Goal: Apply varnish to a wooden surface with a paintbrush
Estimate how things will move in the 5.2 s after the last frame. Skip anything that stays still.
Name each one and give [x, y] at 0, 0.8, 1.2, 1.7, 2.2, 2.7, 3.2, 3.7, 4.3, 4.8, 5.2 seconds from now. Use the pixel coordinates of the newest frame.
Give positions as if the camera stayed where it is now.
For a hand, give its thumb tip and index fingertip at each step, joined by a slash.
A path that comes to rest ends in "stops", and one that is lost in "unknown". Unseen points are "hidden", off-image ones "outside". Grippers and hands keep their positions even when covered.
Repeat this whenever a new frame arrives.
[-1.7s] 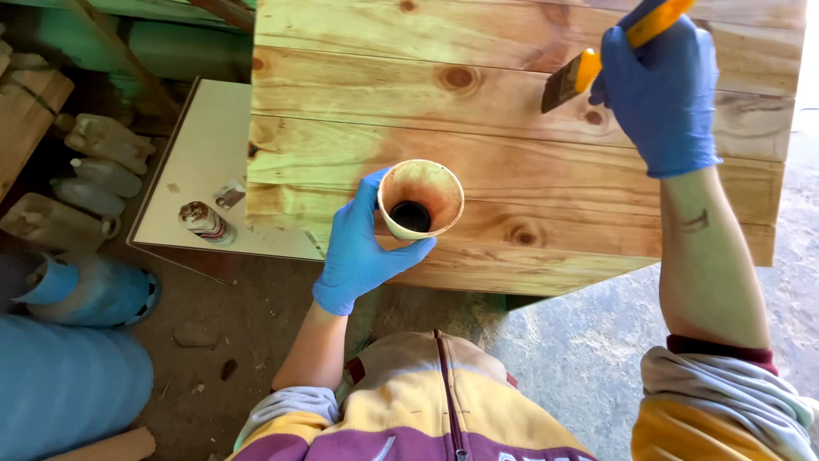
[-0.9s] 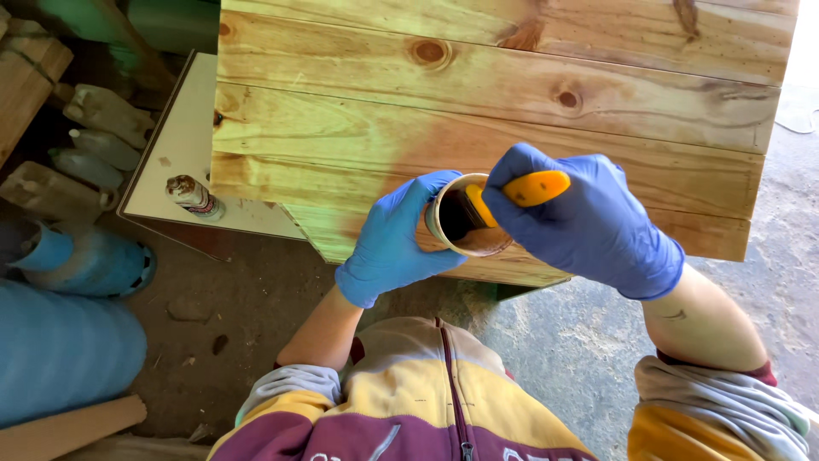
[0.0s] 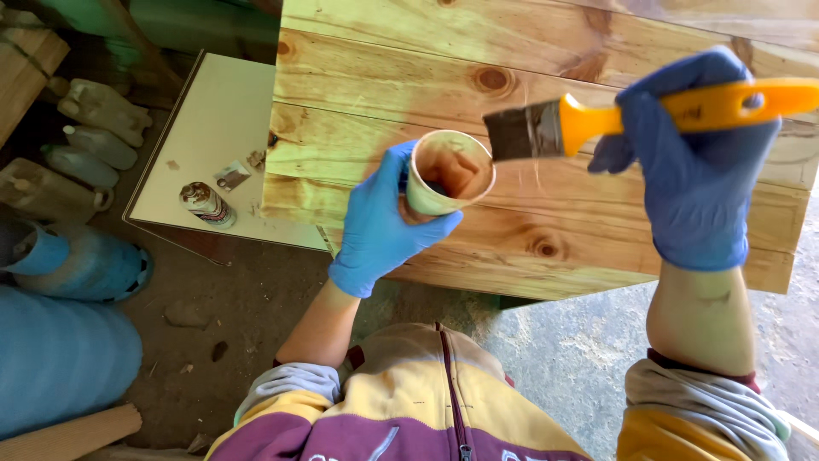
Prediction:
paper cup of varnish: [449, 172] [454, 165] [470, 165] [419, 173] [437, 177] [429, 188] [456, 189] [455, 190] [438, 195] [497, 200] [528, 209]
yellow-handled paintbrush: [614, 120] [680, 82] [741, 84] [573, 55] [769, 99] [560, 71] [650, 98] [786, 119] [576, 101] [776, 148] [781, 124]
left hand: [455, 213]/[428, 153] [463, 207]/[429, 141] [480, 205]/[447, 142] [439, 210]/[400, 153] [453, 219]/[419, 157] [444, 228]/[410, 162] [468, 231]/[435, 163] [468, 232]/[437, 169] [454, 234]/[420, 173] [509, 242]/[477, 175] [541, 249]/[506, 186]
right hand: [622, 94]/[635, 99] [702, 61]/[703, 73] [764, 59]/[765, 72] [594, 26]/[589, 35] [803, 79]/[805, 91] [576, 41]/[575, 54] [666, 74]/[667, 86] [806, 103]/[814, 112] [588, 81]/[597, 89] [804, 127]/[810, 140] [799, 105]/[804, 112]

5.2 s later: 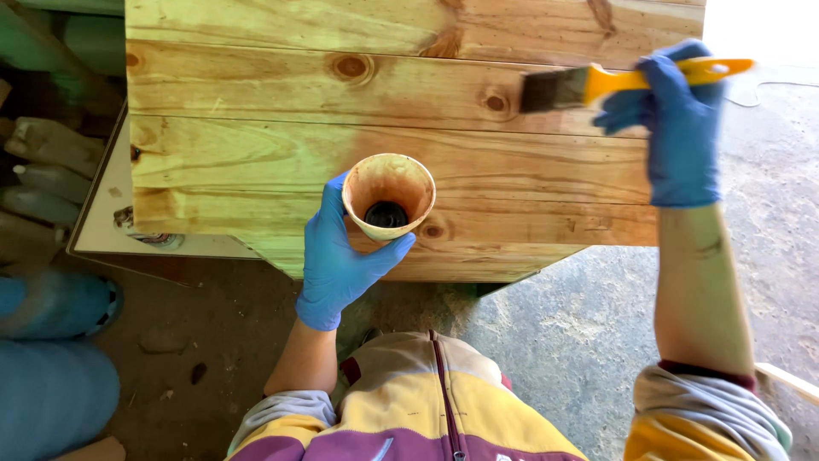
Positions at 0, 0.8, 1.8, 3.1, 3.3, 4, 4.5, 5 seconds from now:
paper cup of varnish: [389, 196] [377, 194] [462, 194] [502, 213] [515, 217] [521, 205] [481, 180] [484, 182]
yellow-handled paintbrush: [624, 82] [474, 52] [591, 62] [626, 192] [582, 203] [581, 192] [675, 127] [671, 115]
left hand: [408, 235]/[364, 176] [394, 234]/[352, 171] [469, 234]/[443, 169] [509, 245]/[486, 185] [510, 248]/[497, 189] [525, 235]/[504, 181] [491, 217]/[455, 162] [494, 221]/[458, 163]
right hand: [635, 61]/[642, 67] [488, 29]/[490, 36] [605, 37]/[610, 48] [650, 178]/[643, 178] [582, 194]/[579, 195] [587, 188]/[587, 185] [722, 105]/[725, 110] [697, 91]/[694, 100]

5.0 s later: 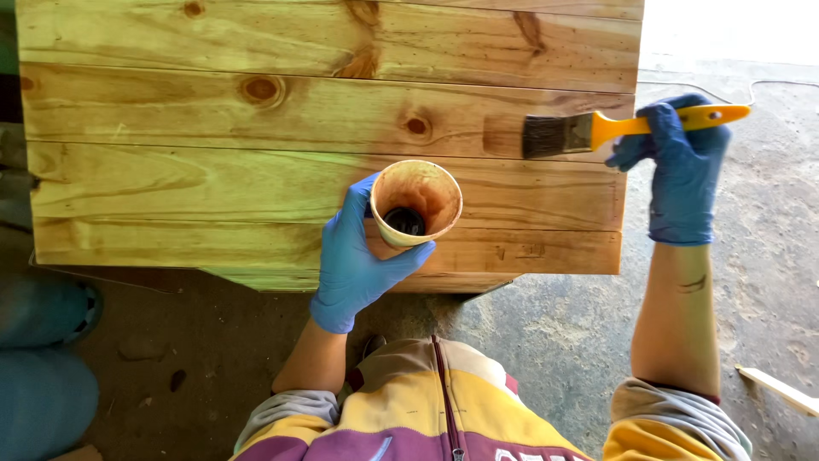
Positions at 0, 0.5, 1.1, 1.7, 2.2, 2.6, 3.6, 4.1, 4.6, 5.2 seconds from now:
paper cup of varnish: [417, 202] [426, 203] [433, 206] [488, 215] [469, 210] [475, 199] [445, 201] [480, 202] [506, 205] [519, 213]
yellow-handled paintbrush: [622, 128] [642, 129] [681, 139] [650, 101] [666, 92] [766, 104] [695, 120] [687, 134] [761, 148] [706, 97]
left hand: [428, 243]/[390, 181] [439, 244]/[402, 181] [447, 248]/[408, 184] [504, 255]/[461, 196] [485, 250]/[442, 193] [486, 240]/[449, 177] [457, 242]/[419, 179] [487, 241]/[456, 174] [516, 244]/[482, 180] [535, 251]/[493, 194]
right hand: [647, 104]/[645, 113] [677, 107]/[671, 117] [716, 118]/[717, 129] [686, 82]/[674, 90] [697, 71]/[686, 80] [805, 92]/[799, 100] [721, 100]/[720, 107] [733, 118]/[732, 121] [802, 136]/[799, 143] [745, 76]/[728, 84]

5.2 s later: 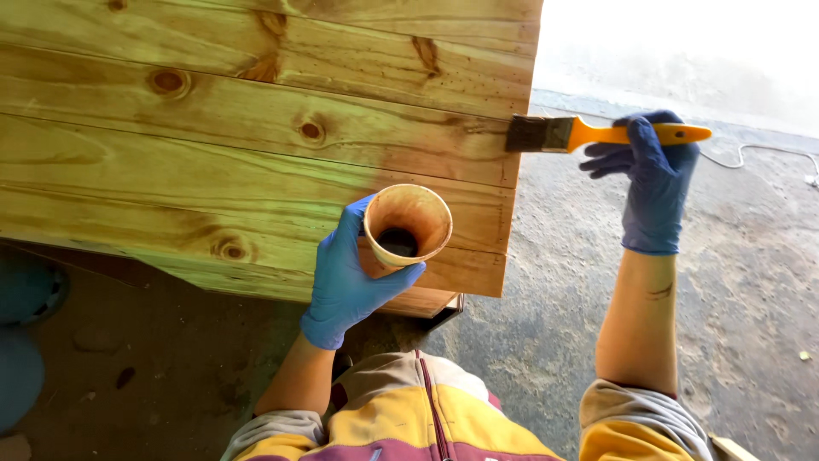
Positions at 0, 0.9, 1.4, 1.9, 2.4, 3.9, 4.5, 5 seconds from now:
paper cup of varnish: [407, 225] [340, 231] [257, 241] [223, 248] [226, 226] [158, 197] [32, 178] [2, 155]
yellow-handled paintbrush: [599, 134] [536, 195] [313, 244] [216, 234] [239, 221] [305, 210] [201, 207] [230, 185]
left hand: [419, 265]/[384, 205] [350, 268]/[318, 206] [259, 274]/[237, 207] [228, 275]/[199, 214] [234, 258]/[206, 200] [164, 240]/[142, 175] [24, 223]/[25, 152] [5, 197]/outside
right hand: [629, 117]/[620, 125] [593, 193]/[577, 189] [328, 240]/[326, 227] [218, 233]/[219, 226] [245, 220]/[238, 210] [334, 227]/[345, 216] [214, 235]/[225, 219] [243, 219]/[252, 198]

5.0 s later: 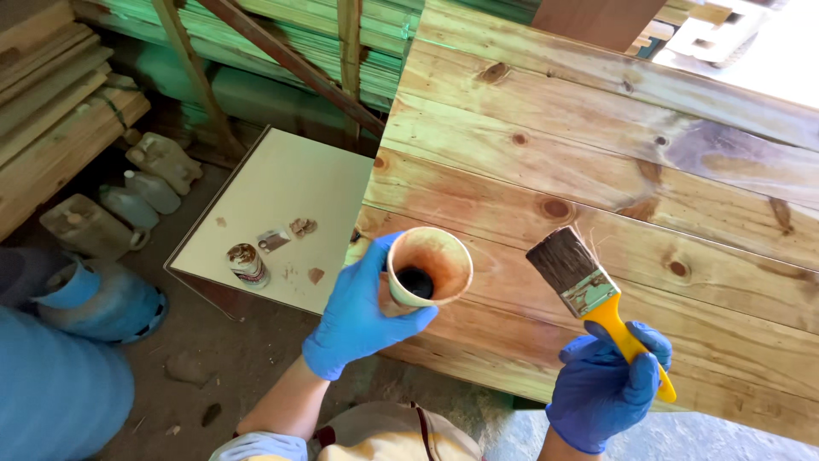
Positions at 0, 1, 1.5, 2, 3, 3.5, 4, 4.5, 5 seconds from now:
paper cup of varnish: [429, 266] [351, 196] [337, 180] [341, 179] [343, 185] [341, 185] [358, 189] [340, 188] [335, 187]
yellow-handled paintbrush: [604, 314] [566, 223] [506, 116] [493, 107] [503, 102] [506, 110] [584, 137] [516, 122] [507, 138]
left hand: [431, 307]/[413, 242] [351, 234]/[337, 168] [337, 215]/[323, 152] [341, 215]/[325, 154] [343, 219]/[329, 159] [342, 218]/[327, 160] [357, 222]/[344, 164] [342, 223]/[327, 166] [337, 221]/[321, 164]
right hand: [647, 358]/[634, 332] [609, 246]/[597, 233] [543, 100]/[521, 109] [526, 91]/[511, 100] [531, 87]/[519, 95] [533, 92]/[522, 103] [614, 123]/[600, 131] [547, 108]/[532, 115] [530, 123]/[523, 132]

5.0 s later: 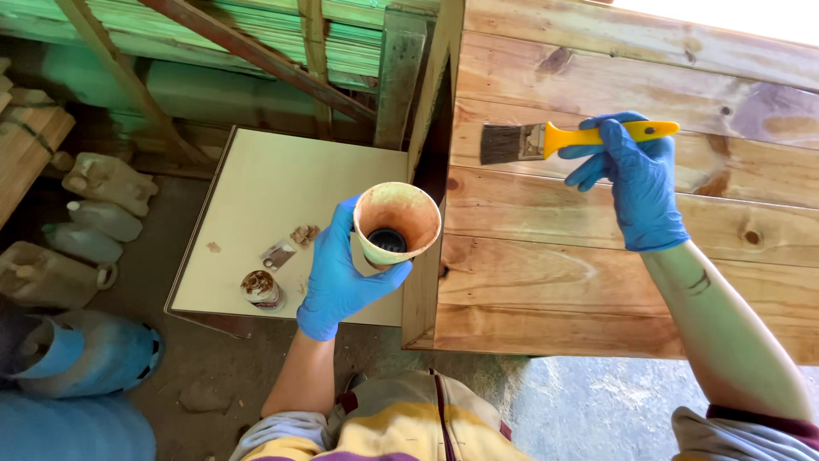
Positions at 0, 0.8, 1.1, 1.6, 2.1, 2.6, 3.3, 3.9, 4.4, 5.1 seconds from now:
paper cup of varnish: [397, 223] [415, 226] [402, 232] [426, 238] [468, 239] [557, 226] [603, 255] [636, 266] [636, 250] [627, 258]
yellow-handled paintbrush: [572, 138] [601, 141] [536, 140] [629, 154] [706, 136] [603, 86] [760, 97] [665, 116] [782, 130] [679, 141]
left hand: [407, 260]/[375, 199] [423, 263]/[395, 201] [411, 269]/[386, 216] [441, 276]/[404, 212] [491, 279]/[445, 225] [570, 267]/[533, 204] [606, 300]/[579, 235] [649, 307]/[614, 246] [651, 288]/[612, 237] [636, 299]/[606, 236]
right hand: [605, 122]/[586, 129] [639, 126]/[623, 132] [566, 125]/[550, 125] [659, 140]/[642, 147] [739, 117]/[726, 128] [626, 70]/[610, 73] [787, 76]/[773, 84] [687, 100]/[677, 104] [814, 114]/[802, 122] [699, 124]/[690, 130]

